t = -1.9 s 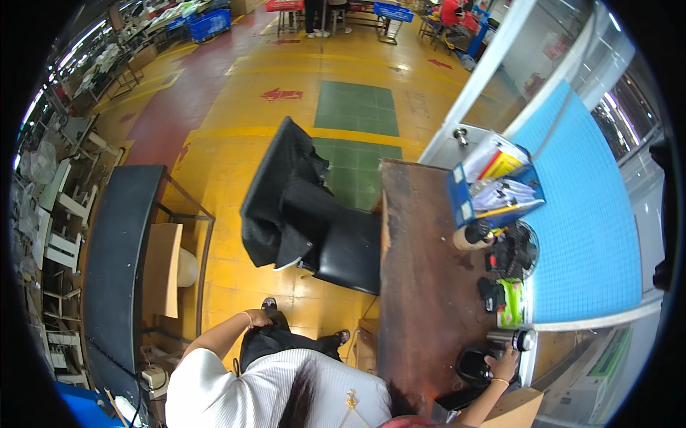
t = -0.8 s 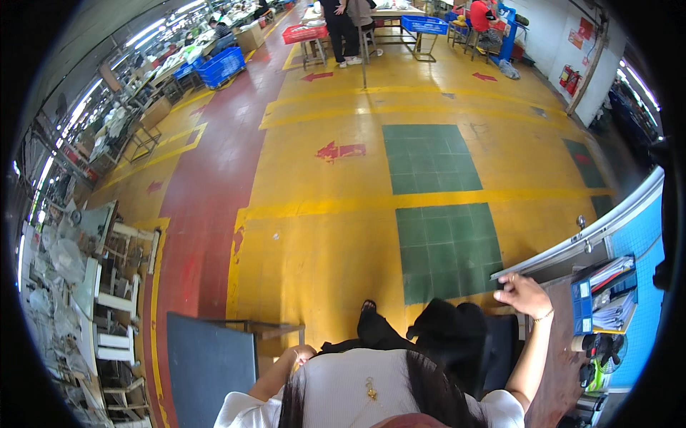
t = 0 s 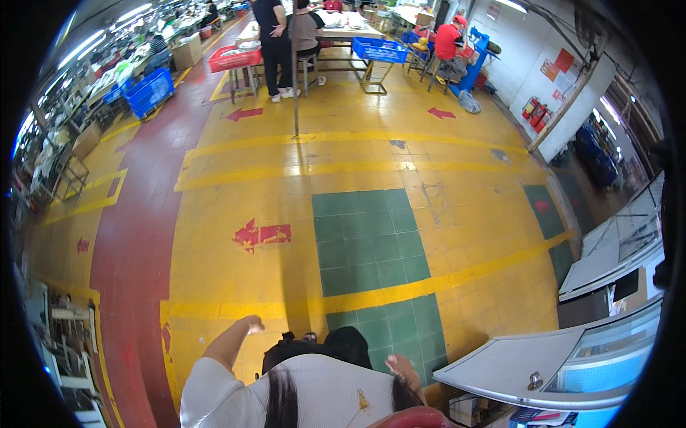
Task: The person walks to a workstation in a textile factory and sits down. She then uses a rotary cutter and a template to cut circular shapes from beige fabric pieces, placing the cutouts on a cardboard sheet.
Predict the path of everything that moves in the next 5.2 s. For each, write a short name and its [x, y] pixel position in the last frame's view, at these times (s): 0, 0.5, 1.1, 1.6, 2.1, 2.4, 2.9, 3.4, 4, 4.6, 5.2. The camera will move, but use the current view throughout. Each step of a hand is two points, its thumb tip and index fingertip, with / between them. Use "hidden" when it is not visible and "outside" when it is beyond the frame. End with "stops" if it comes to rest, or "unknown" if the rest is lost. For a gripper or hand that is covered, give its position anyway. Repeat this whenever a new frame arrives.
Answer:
left hand: [261, 330]/[260, 329] [333, 232]/[334, 231] [378, 138]/[373, 140] [392, 121]/[387, 123] [409, 82]/[406, 84] [418, 68]/[415, 70] [412, 69]/[411, 74] [401, 39]/[400, 41] [377, 43]/[377, 43] [372, 24]/[371, 25] [357, 25]/[356, 27]
right hand: [384, 362]/[389, 357] [424, 286]/[423, 292] [439, 186]/[439, 191] [454, 142]/[455, 145] [452, 104]/[452, 105] [459, 101]/[459, 102] [434, 60]/[434, 60] [417, 58]/[417, 60] [397, 38]/[397, 40] [399, 40]/[400, 41] [381, 24]/[381, 25]

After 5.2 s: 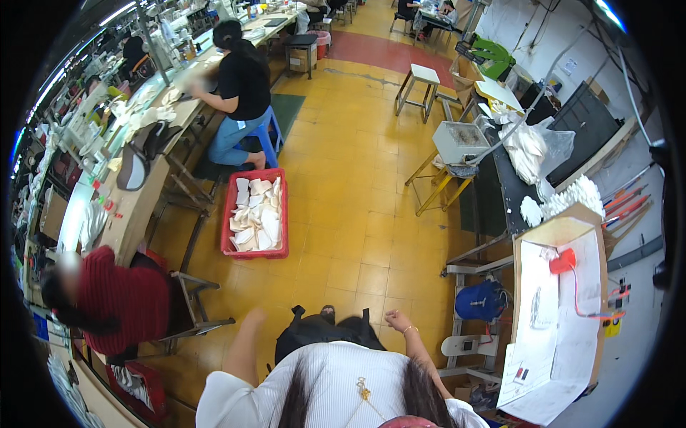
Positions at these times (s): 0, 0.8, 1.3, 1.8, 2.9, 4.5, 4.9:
black padded stool: [301, 41] [301, 41] [301, 41] [301, 41] [301, 41] [321, 41] [322, 39]
left hand: [266, 317]/[265, 316] [298, 204]/[296, 210] [347, 74]/[345, 76] [314, 103]/[312, 107] [289, 59]/[288, 61] [282, 50]/[282, 52] [286, 49]/[286, 51]
right hand: [384, 316]/[385, 315] [407, 144]/[408, 147] [402, 127]/[404, 131] [375, 68]/[376, 70] [313, 51]/[315, 53] [311, 46]/[313, 47] [310, 46]/[312, 47]

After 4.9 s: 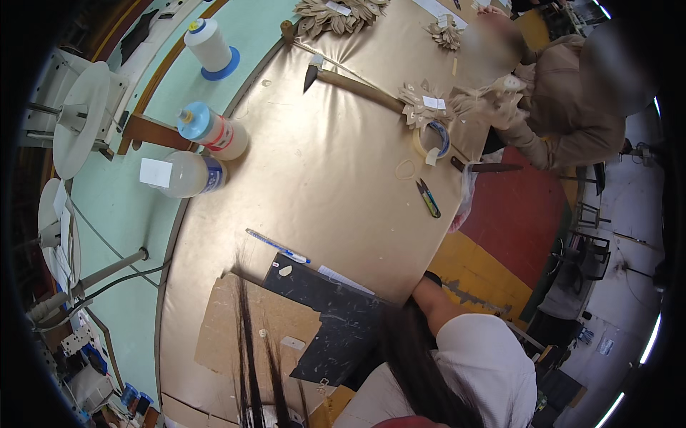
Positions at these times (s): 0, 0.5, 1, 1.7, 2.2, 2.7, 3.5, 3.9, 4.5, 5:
bundle of beige fabric pieces: [479, 105] [479, 105] [479, 105] [329, 171] [359, 222] [330, 222] [323, 273] [372, 236] [342, 278] [335, 281]
cardboard sheet with three white pieces: [255, 332] [255, 332] [255, 332] [255, 332] [255, 332] [255, 332] [255, 332] [255, 332] [255, 332] [239, 307]
rubber band: hidden hidden hidden hidden hidden hidden [406, 345] [405, 311] [392, 219] [393, 227]
left hand: [322, 342]/[321, 347] [348, 333]/[348, 339] [353, 336]/[355, 344] [376, 360]/[371, 352] [425, 334]/[414, 282] [399, 313]/[373, 284] [386, 323]/[369, 306] [413, 333]/[402, 309] [382, 351]/[365, 323] [364, 351]/[351, 322]
right hand: [392, 256]/[395, 246] [385, 239]/[387, 228] [432, 265]/[421, 256] [394, 227]/[377, 208] [433, 307]/[413, 324] [404, 323]/[400, 320] [400, 336]/[396, 325] [391, 285]/[391, 281] [373, 200]/[365, 194] [232, 255]/[238, 237]

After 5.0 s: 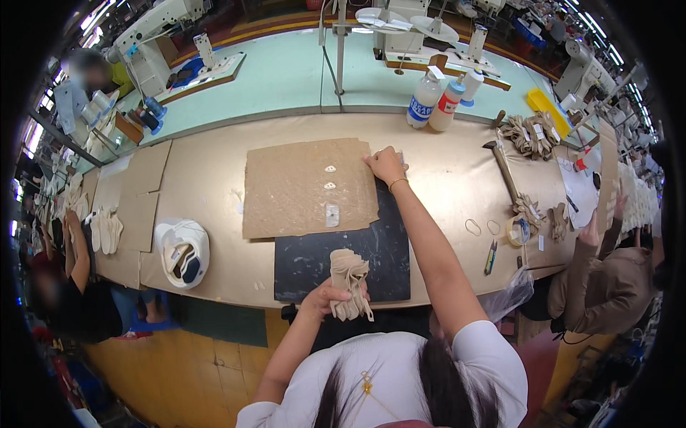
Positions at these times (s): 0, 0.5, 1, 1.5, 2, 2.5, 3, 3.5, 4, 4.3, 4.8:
bundle of beige fabric pieces: [349, 284] [341, 285] [342, 283] [344, 282] [351, 287] [339, 300] [340, 292] [335, 287] [341, 283] [339, 280] [347, 277]
cardboard sheet with many white cutouts: [608, 182] [608, 182] [608, 182] [518, 229] [482, 196] [433, 139] [335, 144] [335, 166] [325, 160] [330, 162] [330, 162]
cardboard sheet with three white pieces: [311, 187] [328, 158] [328, 158] [328, 158] [328, 158] [328, 158] hidden hidden hidden hidden hidden
left hand: [344, 298]/[364, 274] [341, 298]/[362, 273] [337, 294]/[360, 269] [340, 295]/[362, 270] [345, 304]/[365, 281] [333, 318]/[355, 298] [336, 309]/[354, 289] [332, 304]/[353, 289] [340, 297]/[358, 280] [339, 291]/[356, 273] [347, 288]/[361, 264]
right hand: [367, 158]/[376, 161] [424, 169]/[436, 157] [495, 295]/[485, 298] [542, 239]/[537, 233] [518, 240]/[519, 228] [507, 139]/[501, 128] [343, 88]/[341, 89] [341, 114]/[338, 116] [326, 197]/[306, 163] [355, 219]/[352, 188] [380, 258]/[373, 237]

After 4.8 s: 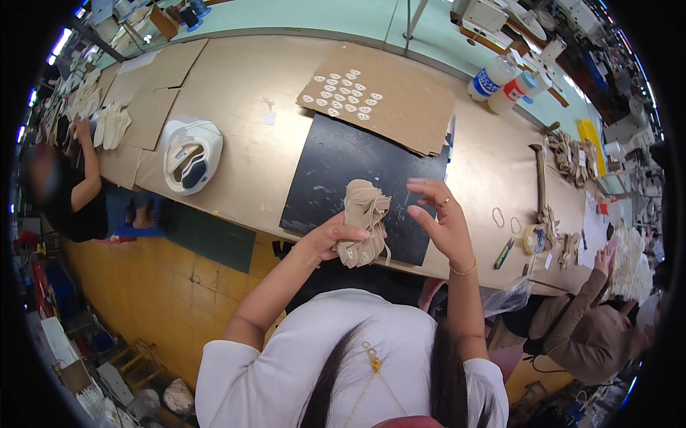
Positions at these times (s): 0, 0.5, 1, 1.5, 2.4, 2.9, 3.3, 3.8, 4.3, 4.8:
bundle of beige fabric pieces: [363, 221] [370, 241] [386, 246] [396, 268] [398, 240] [405, 230] [414, 236] [410, 229] [399, 217] [379, 181]
left hand: [363, 233]/[381, 212] [365, 232]/[391, 230] [382, 288]/[397, 245] [382, 292]/[411, 255] [390, 280]/[410, 210] [399, 243]/[400, 219] [402, 248]/[401, 227] [411, 251]/[408, 214] [414, 232]/[402, 207] [389, 193]/[378, 177]
right hand: [408, 211]/[408, 187] [383, 225]/[378, 191] [393, 271]/[375, 205] [406, 285]/[393, 254] [407, 251]/[406, 227] [411, 239]/[412, 214] [415, 247]/[414, 222] [412, 240]/[410, 211] [417, 220]/[414, 194] [418, 217]/[412, 215]

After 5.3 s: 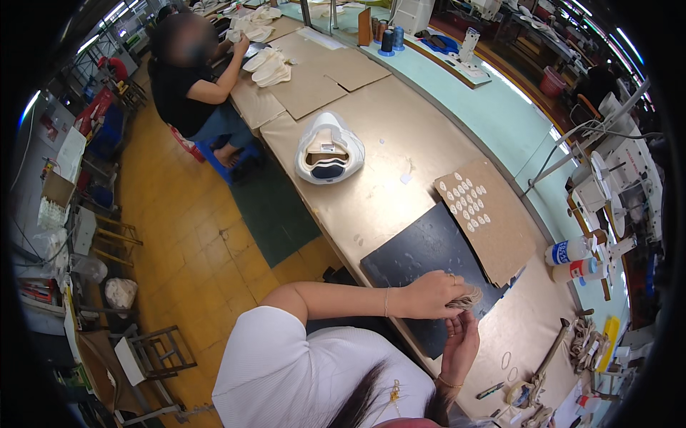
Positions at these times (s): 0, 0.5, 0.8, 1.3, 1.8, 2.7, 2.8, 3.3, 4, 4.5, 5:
bundle of beige fabric pieces: [462, 301] [462, 302] [459, 301] [442, 312] [443, 313] [445, 314] [445, 316] stops
left hand: [456, 312]/[470, 292] [449, 340]/[468, 308] [447, 340]/[458, 317] [526, 213]/[528, 182] [523, 255]/[536, 244] [449, 254]/[461, 256] [450, 254]/[462, 256] [451, 256]/[462, 257] [509, 100]/[513, 125] [460, 231]/[474, 243] [446, 248]/[458, 257]
right hand: [479, 320]/[463, 304] [482, 319]/[471, 305] [464, 312]/[467, 306] [455, 311]/[456, 309] [461, 312]/[459, 308] [460, 314]/[463, 311] [461, 315]/[464, 313] [459, 319]/[464, 316] [451, 319]/[457, 317] stops

